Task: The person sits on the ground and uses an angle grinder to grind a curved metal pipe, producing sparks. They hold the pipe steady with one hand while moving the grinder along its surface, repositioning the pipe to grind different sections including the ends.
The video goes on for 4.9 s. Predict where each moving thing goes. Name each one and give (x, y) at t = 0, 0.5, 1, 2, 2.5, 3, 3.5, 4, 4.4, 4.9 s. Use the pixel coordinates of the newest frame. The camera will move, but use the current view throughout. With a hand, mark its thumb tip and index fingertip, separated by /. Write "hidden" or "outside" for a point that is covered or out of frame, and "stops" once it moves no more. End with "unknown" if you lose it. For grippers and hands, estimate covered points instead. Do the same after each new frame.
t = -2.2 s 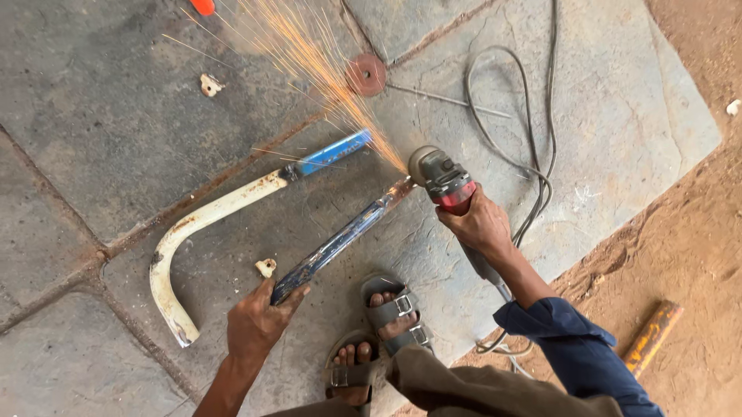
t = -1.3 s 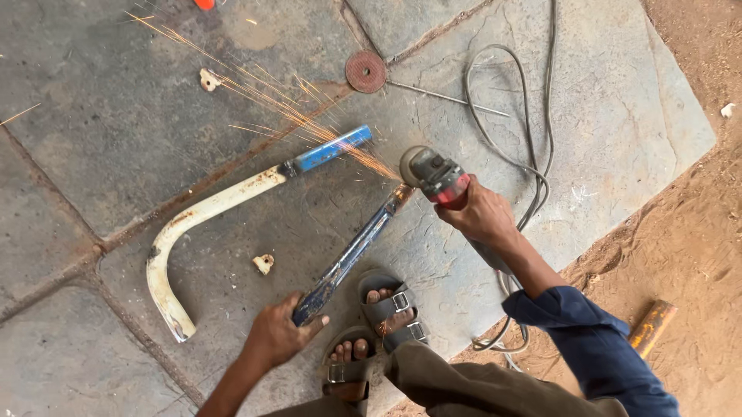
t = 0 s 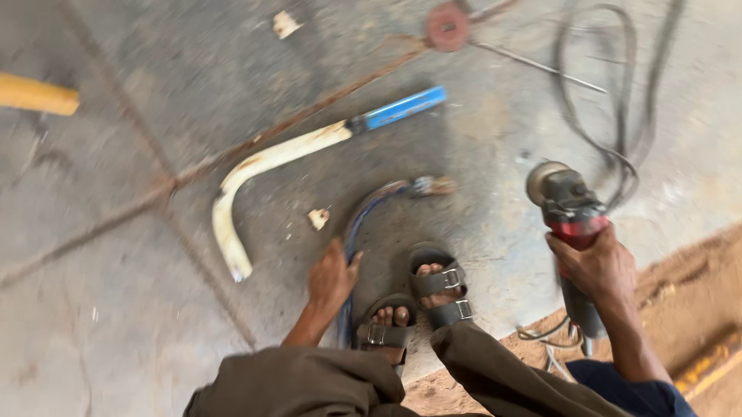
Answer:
red and black angle grinder: (580, 235) (522, 211) (524, 205) (538, 186) (551, 187) (553, 190) (549, 184) (555, 207) (543, 206) (528, 200)
dark blue curved metal pipe: (348, 264) (369, 263) (367, 277) (382, 260) (380, 260) (378, 260) (378, 261) (379, 262) (379, 259) (382, 254)
left hand: (367, 248)/(340, 239) (390, 226)/(374, 187) (393, 230)/(378, 192) (396, 230)/(380, 201) (396, 232)/(385, 202) (394, 238)/(384, 208) (395, 240)/(384, 209) (393, 239)/(384, 207) (392, 235)/(383, 202) (394, 225)/(384, 192)
right hand: (548, 242)/(598, 230) (501, 229)/(545, 188) (501, 225)/(544, 177) (520, 201)/(553, 166) (529, 203)/(554, 175) (529, 205)/(542, 185) (525, 200)/(536, 180) (529, 221)/(558, 191) (519, 224)/(551, 186) (509, 220)/(537, 171)

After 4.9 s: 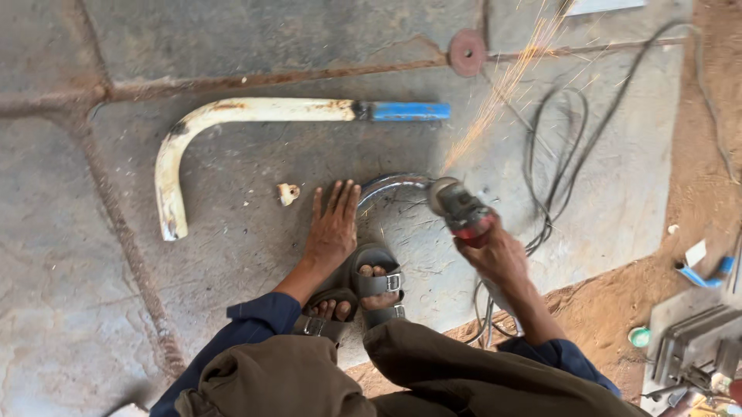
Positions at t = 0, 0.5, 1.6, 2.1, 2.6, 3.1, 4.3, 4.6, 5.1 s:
red and black angle grinder: (477, 231) (472, 235) (482, 228) (495, 223) (483, 219) (466, 224) (494, 243) (468, 236) (462, 227)
dark blue curved metal pipe: (334, 246) (333, 245) (335, 246) (336, 245) (334, 241) (322, 236) (439, 198) (390, 243) (359, 267)
left hand: (352, 220)/(355, 186) (351, 220)/(354, 184) (353, 224)/(355, 189) (353, 225)/(355, 191) (352, 221)/(354, 186) (308, 290)/(287, 272) (465, 219)/(454, 207) (375, 314)/(382, 299) (323, 339)/(347, 325)
right hand: (458, 244)/(489, 208) (458, 246)/(490, 209) (466, 241)/(491, 218) (476, 232)/(488, 210) (468, 231)/(491, 208) (452, 241)/(481, 211) (476, 251)/(506, 243) (453, 247)/(483, 230) (448, 239)/(481, 221)

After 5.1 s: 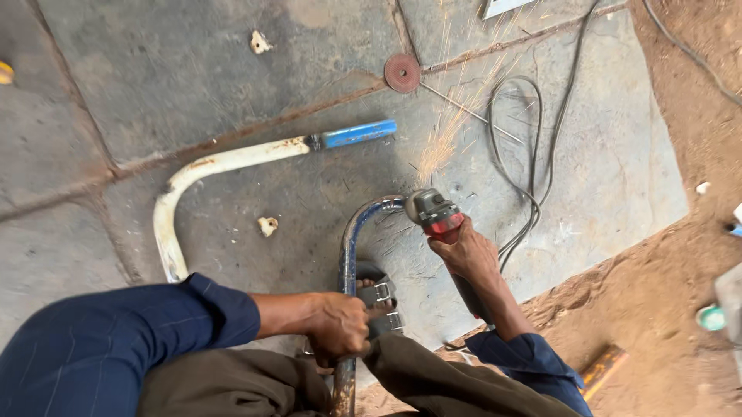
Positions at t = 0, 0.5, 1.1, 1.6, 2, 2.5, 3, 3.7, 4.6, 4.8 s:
red and black angle grinder: (446, 228) (469, 216) (461, 208) (458, 207) (459, 207) (457, 204) (459, 213) (455, 206) (457, 195) (456, 198)
dark blue curved metal pipe: (348, 284) (370, 288) (374, 288) (373, 288) (373, 287) (374, 287) (375, 285) (397, 274) (401, 263) (403, 265)
left hand: (322, 358)/(343, 341) (360, 355)/(365, 346) (364, 361)/(372, 346) (363, 361)/(373, 346) (363, 359)/(374, 344) (365, 360)/(375, 346) (366, 362)/(378, 346) (414, 333)/(416, 319) (439, 318)/(435, 308) (440, 319)/(436, 309)
right hand: (433, 242)/(466, 219) (450, 233)/(486, 213) (447, 222)/(484, 202) (444, 222)/(480, 204) (444, 223)/(483, 203) (444, 221)/(481, 200) (443, 229)/(479, 203) (439, 218)/(476, 196) (444, 215)/(469, 188) (446, 216)/(472, 187)

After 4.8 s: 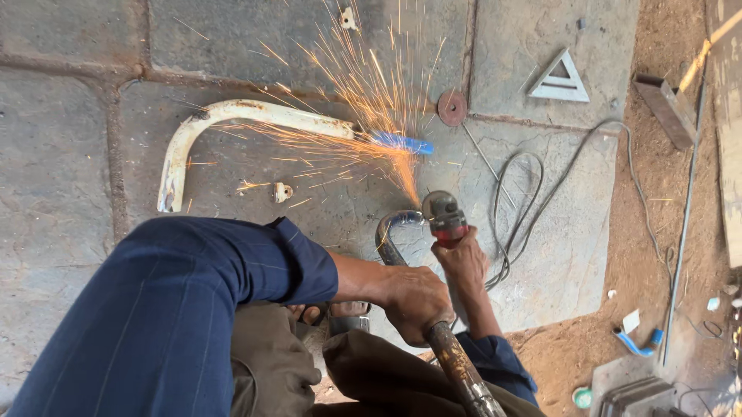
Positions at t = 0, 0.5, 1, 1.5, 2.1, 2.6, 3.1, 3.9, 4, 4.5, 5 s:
red and black angle grinder: (451, 235) (453, 230) (448, 230) (450, 231) (447, 225) (448, 217) (453, 222) (450, 245) (450, 244) (457, 210) (457, 223)
dark blue curved metal pipe: (405, 278) (400, 278) (397, 275) (401, 269) (396, 269) (393, 267) (444, 254) (443, 226) (442, 223) (449, 233) (446, 246)
left hand: (424, 338)/(422, 327) (410, 344)/(411, 332) (402, 342)/(406, 331) (411, 333)/(410, 318) (404, 333)/(404, 319) (396, 330)/(398, 316) (444, 279)/(443, 269) (452, 249)/(453, 243) (451, 248)/(453, 240) (455, 255)/(455, 245) (455, 272)/(457, 262)
right hand: (437, 247)/(466, 230) (439, 243)/(470, 225) (436, 243)/(465, 227) (437, 241)/(463, 229) (434, 238)/(464, 225) (434, 233)/(465, 220) (421, 235)/(447, 216) (428, 239)/(446, 228) (430, 239)/(450, 228) (433, 236)/(448, 218) (425, 222)/(441, 207)

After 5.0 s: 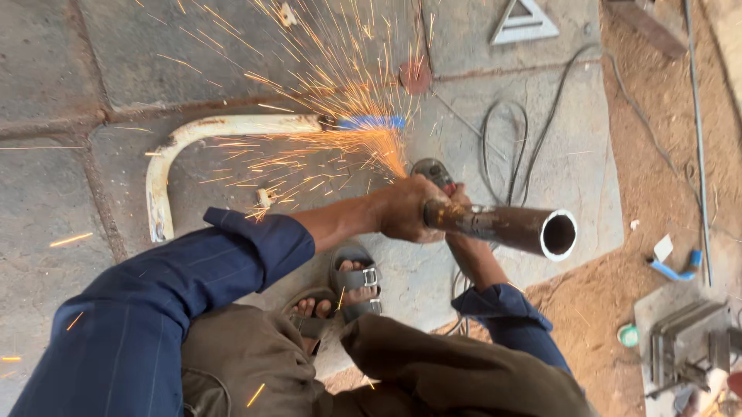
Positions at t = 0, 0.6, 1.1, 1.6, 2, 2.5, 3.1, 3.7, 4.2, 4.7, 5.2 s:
red and black angle grinder: (444, 188) (443, 183) (454, 258) (436, 209) (438, 208) (435, 214) (434, 218) (429, 219) (432, 217) (427, 222) (425, 227)
dark blue curved metal pipe: (429, 212) (434, 214) (422, 185) (413, 171) (403, 162) (394, 158) (369, 152) (362, 142) (350, 135) (335, 138) (311, 139)
left hand: (444, 236)/(445, 226) (443, 232)/(436, 226) (439, 209)/(437, 201) (428, 190)/(425, 179) (423, 182)/(416, 175) (415, 176)/(403, 174) (401, 157)/(393, 159) (388, 147)/(379, 155) (379, 143)/(369, 152) (360, 135)/(349, 146) (335, 125)/(331, 135)
right hand: (411, 195)/(425, 176) (415, 195)/(435, 170) (424, 208)/(450, 184) (423, 221)/(454, 197) (424, 221)/(455, 199) (423, 224)/(456, 201) (418, 226)/(454, 203) (416, 227)/(450, 206) (418, 229)/(450, 207) (412, 232)/(447, 209) (410, 235)/(444, 214)

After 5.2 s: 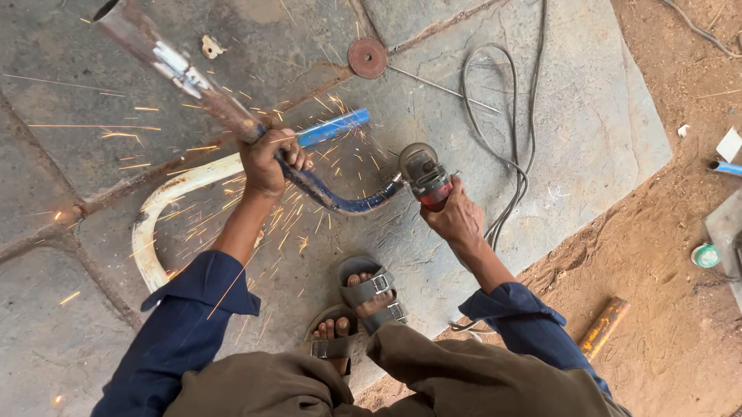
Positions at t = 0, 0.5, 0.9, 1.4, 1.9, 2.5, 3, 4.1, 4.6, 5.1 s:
red and black angle grinder: (436, 196) (435, 201) (438, 188) (432, 192) (432, 187) (430, 189) (435, 186) (445, 189) (453, 191) (457, 221)
dark blue curved metal pipe: (267, 145) (256, 148) (254, 141) (250, 142) (261, 143) (298, 160) (283, 153) (252, 158) (253, 193) (281, 264)
left hand: (288, 122)/(286, 133) (270, 119)/(269, 131) (264, 112)/(264, 127) (267, 115)/(269, 127) (276, 117)/(276, 125) (326, 143)/(319, 149) (308, 130)/(298, 132) (240, 117)/(243, 131) (242, 165)/(245, 170) (303, 284)/(289, 273)
right hand: (421, 209)/(453, 176) (423, 213)/(454, 179) (423, 198)/(456, 168) (423, 202)/(451, 170) (421, 198)/(451, 167) (423, 199)/(449, 164) (422, 199)/(454, 165) (427, 199)/(464, 167) (434, 205)/(471, 181) (437, 228)/(473, 210)

